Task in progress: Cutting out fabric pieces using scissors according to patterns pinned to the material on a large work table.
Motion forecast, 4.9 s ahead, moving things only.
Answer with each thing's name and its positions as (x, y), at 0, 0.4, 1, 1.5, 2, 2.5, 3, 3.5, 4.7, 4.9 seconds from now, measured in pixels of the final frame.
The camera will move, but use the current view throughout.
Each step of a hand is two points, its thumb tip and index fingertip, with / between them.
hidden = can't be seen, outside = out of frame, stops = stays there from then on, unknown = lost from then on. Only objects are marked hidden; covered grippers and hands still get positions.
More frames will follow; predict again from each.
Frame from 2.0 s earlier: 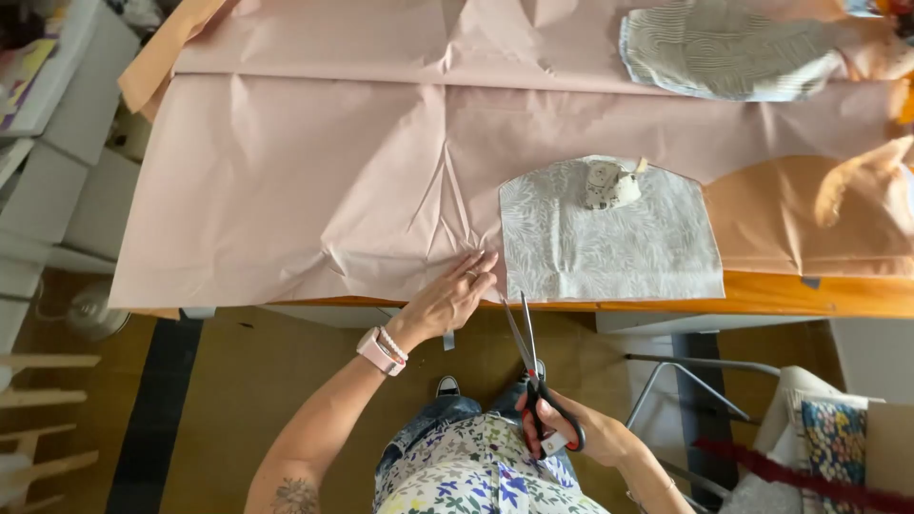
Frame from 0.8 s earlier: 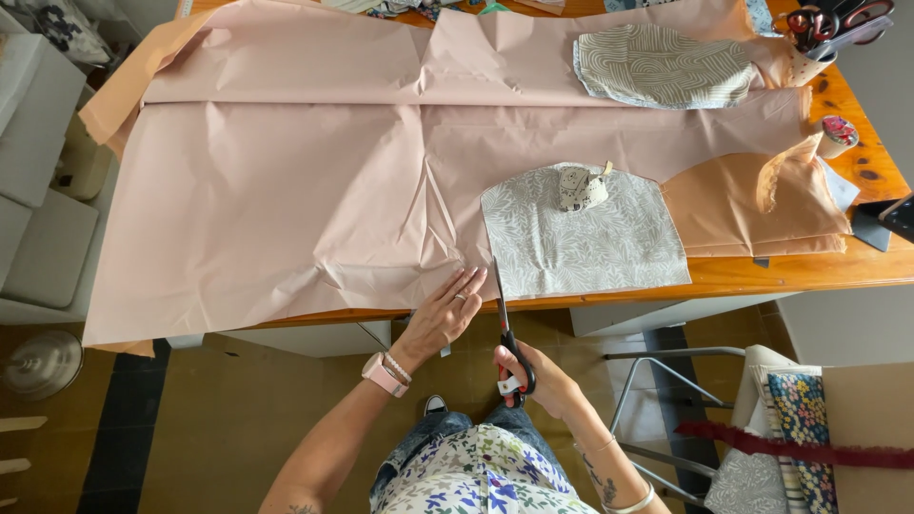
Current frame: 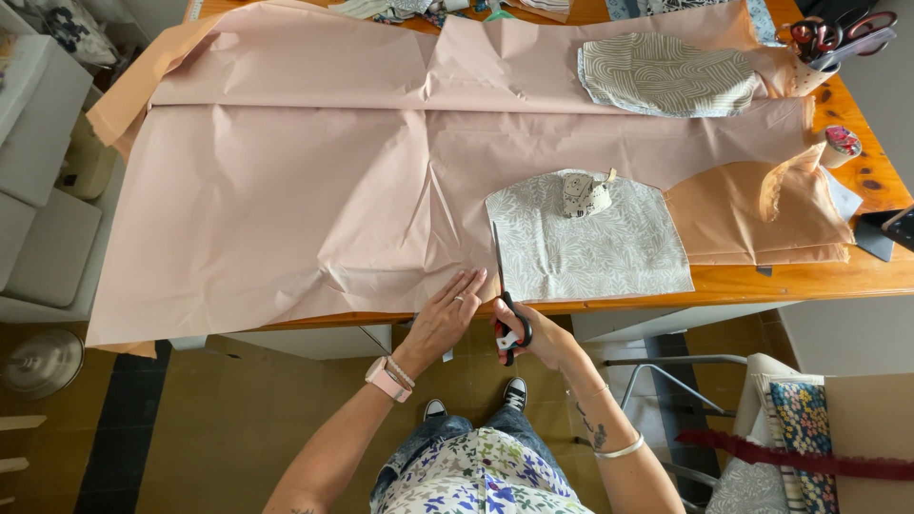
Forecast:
black and red scissors: (504, 300) (503, 297) (501, 273) (498, 263) (495, 252) (495, 244) (671, 262) (699, 197) (655, 229) (655, 229)
left hand: (476, 296)/(475, 298) (475, 295)/(472, 296) (466, 288)/(461, 293) (473, 283)/(467, 290) (465, 288)/(457, 292) (450, 279)/(444, 284) (481, 222)/(462, 195) (519, 217)/(503, 176) (553, 231)/(566, 219) (514, 224)/(507, 173)
right hand: (492, 295)/(494, 329) (490, 299)/(494, 326) (487, 264)/(490, 301) (482, 253)/(485, 290) (481, 242)/(482, 277) (480, 234)/(483, 268) (643, 273)/(668, 261) (694, 232)/(703, 209) (609, 210)/(607, 173) (614, 209)/(614, 174)

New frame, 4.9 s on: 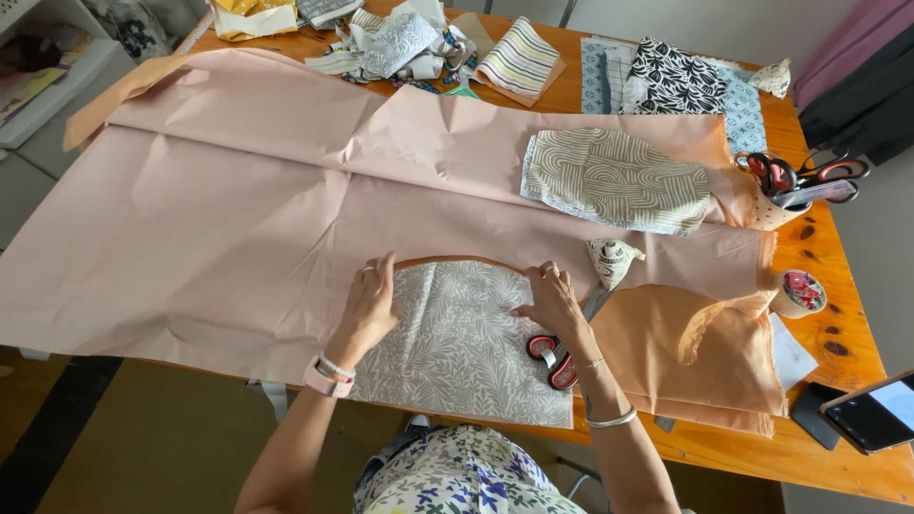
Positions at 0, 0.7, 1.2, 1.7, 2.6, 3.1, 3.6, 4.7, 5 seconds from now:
grey leaf-print piece with orange backing: (460, 340) (461, 318) (526, 143) (537, 44) (546, 157) (540, 222) (516, 149) (527, 67) (527, 67)
beige arch-print fabric piece: (615, 180) (615, 180) (615, 180) (615, 180) (615, 180) (615, 180) (615, 180) (617, 181) (633, 134)
left hand: (395, 309)/(393, 257) (410, 275)/(400, 264) (509, 182)/(497, 173) (509, 10)/(511, 22) (537, 96)/(533, 70) (478, 205)/(471, 178) (500, 136)/(488, 117) (544, 133)/(546, 106) (616, 77)/(612, 75)
right hand: (515, 314)/(525, 276) (545, 293)/(548, 283) (497, 186)/(494, 179) (557, 197)/(559, 180) (582, 164)/(588, 158) (575, 227)/(580, 217) (573, 251)/(592, 227) (602, 280)/(603, 268) (641, 271)/(658, 254)

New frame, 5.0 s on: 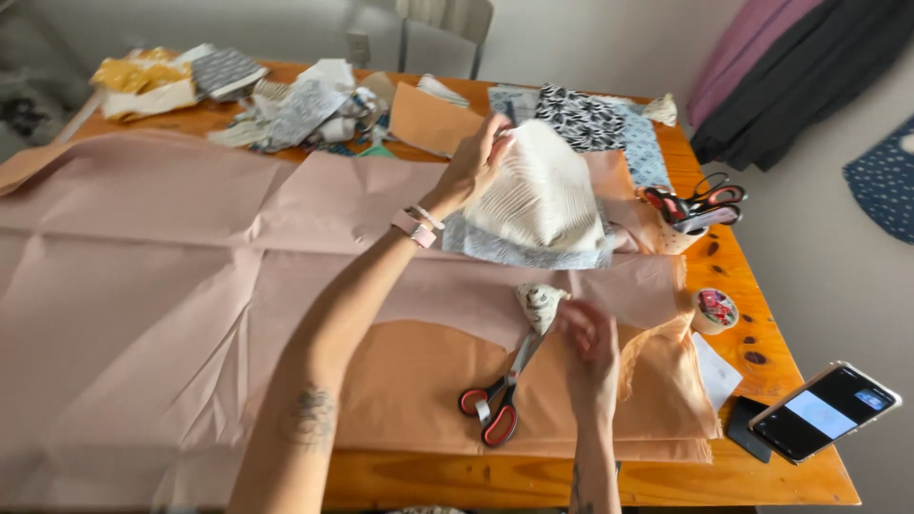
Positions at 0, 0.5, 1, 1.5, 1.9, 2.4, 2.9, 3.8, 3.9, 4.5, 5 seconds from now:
beige arch-print fabric piece: (534, 193) (282, 389) (163, 379) (194, 398) (342, 395) stops
large pink and orange fabric sheet: (264, 303) (264, 303) (264, 303) (264, 303) (264, 303) (298, 296) (345, 285) (354, 270) (354, 270) (354, 270) (361, 276)
cup holding scissors and tools: (681, 228) (681, 228) (681, 228) (681, 228) (681, 228) (681, 228) (681, 228) (691, 140) (679, 127) (687, 99) (687, 99)
left hand: (512, 139)/(509, 136) (223, 304)/(239, 275) (95, 332)/(95, 331) (97, 345)/(89, 341) (118, 338)/(97, 300) (306, 274)/(296, 226) (343, 247)/(345, 224) (329, 255)/(339, 227) (328, 257)/(338, 228) (332, 259)/(341, 232) (337, 257)/(346, 233)
right hand: (561, 325)/(574, 305) (318, 362)/(313, 319) (242, 354)/(267, 336) (259, 397)/(295, 343) (461, 312)/(488, 298) (517, 307)/(571, 283) (557, 301)/(602, 290) (687, 183)/(730, 167) (687, 182)/(713, 183) (666, 280)/(723, 276) (665, 264)/(667, 251)

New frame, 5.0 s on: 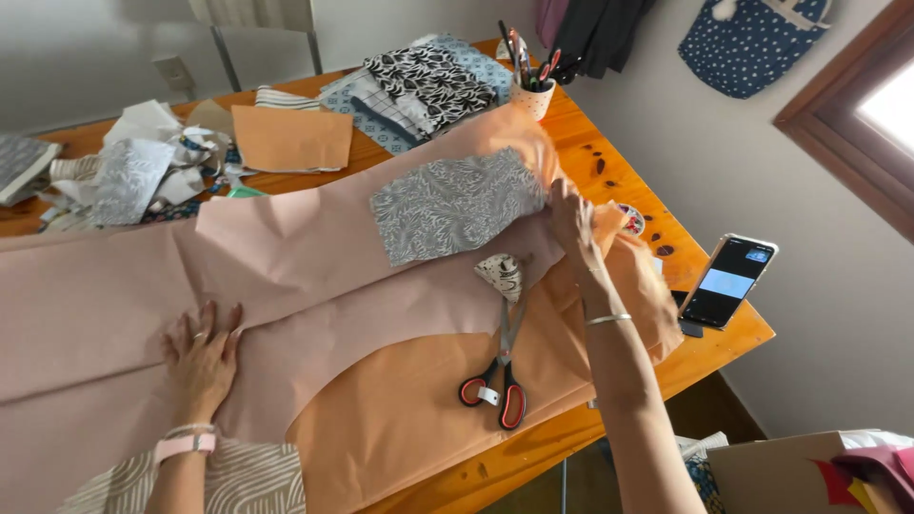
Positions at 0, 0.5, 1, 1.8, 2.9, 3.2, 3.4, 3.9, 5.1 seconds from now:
white patterned fabric weight: (501, 274) (501, 274) (501, 274) (338, 332) (285, 403) stops
beige arch-print fabric piece: (221, 483) (221, 483) (221, 483) (221, 483) (221, 483) (221, 483) (221, 483) (221, 483) (315, 451)
large pink and orange fabric sheet: (278, 336) (343, 308) (348, 308) (255, 324) stops
left hand: (239, 335)/(237, 305) (345, 287)/(339, 266) (488, 269)/(489, 240) (329, 360)/(331, 312) outside outside outside/(236, 490) outside/(112, 512) (189, 489)/(180, 482)
right hand: (561, 203)/(558, 192) (489, 215)/(474, 193) (540, 206)/(543, 167) (360, 354)/(338, 321) outside/(252, 497) outside/(237, 512) (259, 479)/(268, 457) (267, 483)/(253, 447) (392, 419)/(415, 377)

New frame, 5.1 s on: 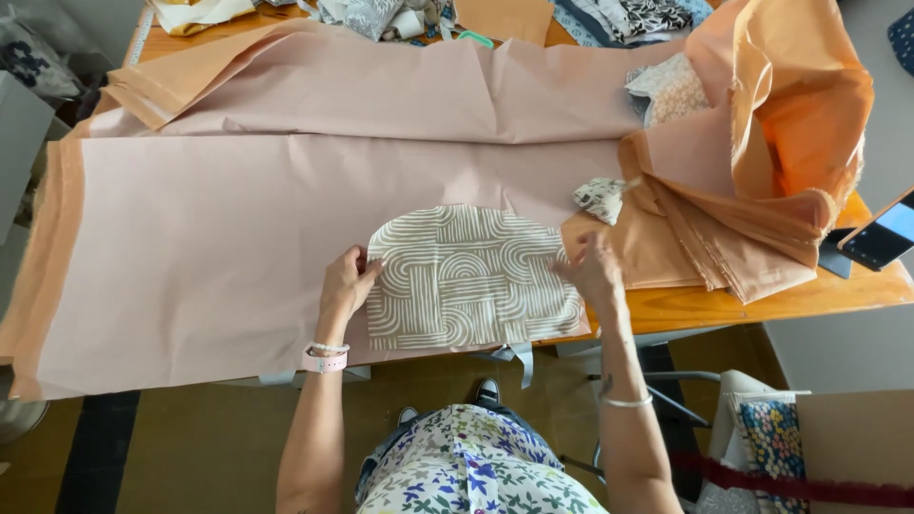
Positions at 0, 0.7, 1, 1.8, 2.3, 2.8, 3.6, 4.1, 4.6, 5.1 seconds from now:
black and red scissors: hidden hidden hidden hidden hidden hidden (751, 252) (673, 258) (613, 293) (576, 367)
white patterned fabric weight: (601, 198) (601, 198) (601, 198) (601, 198) (503, 202) (460, 245) stops
large pink and orange fabric sheet: (436, 174) (436, 174) (436, 174) (436, 174) (436, 174) (436, 174) (423, 180) (440, 181) (452, 185) (452, 185)
left hand: (385, 266)/(373, 262) (418, 266)/(386, 224) (491, 305)/(472, 251) (474, 293)/(450, 246) (473, 295)/(449, 246) (478, 302)/(431, 253) (758, 284)/(738, 232) (694, 292)/(658, 282) (603, 314)/(601, 285) (590, 349)/(596, 343)
right hand: (552, 269)/(579, 242) (563, 277)/(555, 263) (519, 266)/(519, 247) (529, 234)/(538, 201) (481, 219)/(496, 186) (508, 227)/(541, 187) (803, 199)/(803, 215) (753, 229)/(761, 210) (599, 329)/(591, 303) (611, 403)/(600, 370)

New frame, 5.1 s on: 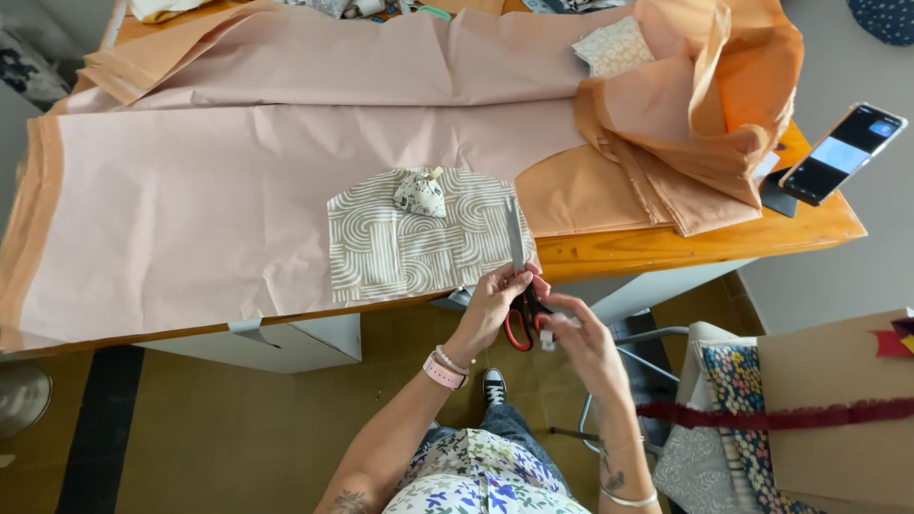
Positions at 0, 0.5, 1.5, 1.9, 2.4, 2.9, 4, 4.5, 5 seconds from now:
black and red scissors: (523, 290) (572, 326) (557, 321) (556, 305) (557, 310) (558, 308) (549, 279) (542, 251) (539, 238)
left hand: (534, 272)/(541, 267) (555, 283)/(543, 253) (525, 263)/(522, 225) (516, 259)/(525, 224) (517, 259)/(528, 226) (519, 260)/(527, 227) stops
right hand: (555, 319)/(546, 292) (560, 353)/(554, 326) (556, 334)/(549, 342) (556, 313)/(546, 326) (556, 319)/(547, 329) (557, 322)/(551, 330) (542, 287)/(538, 295) (538, 245)/(532, 267) (531, 237)/(527, 251)

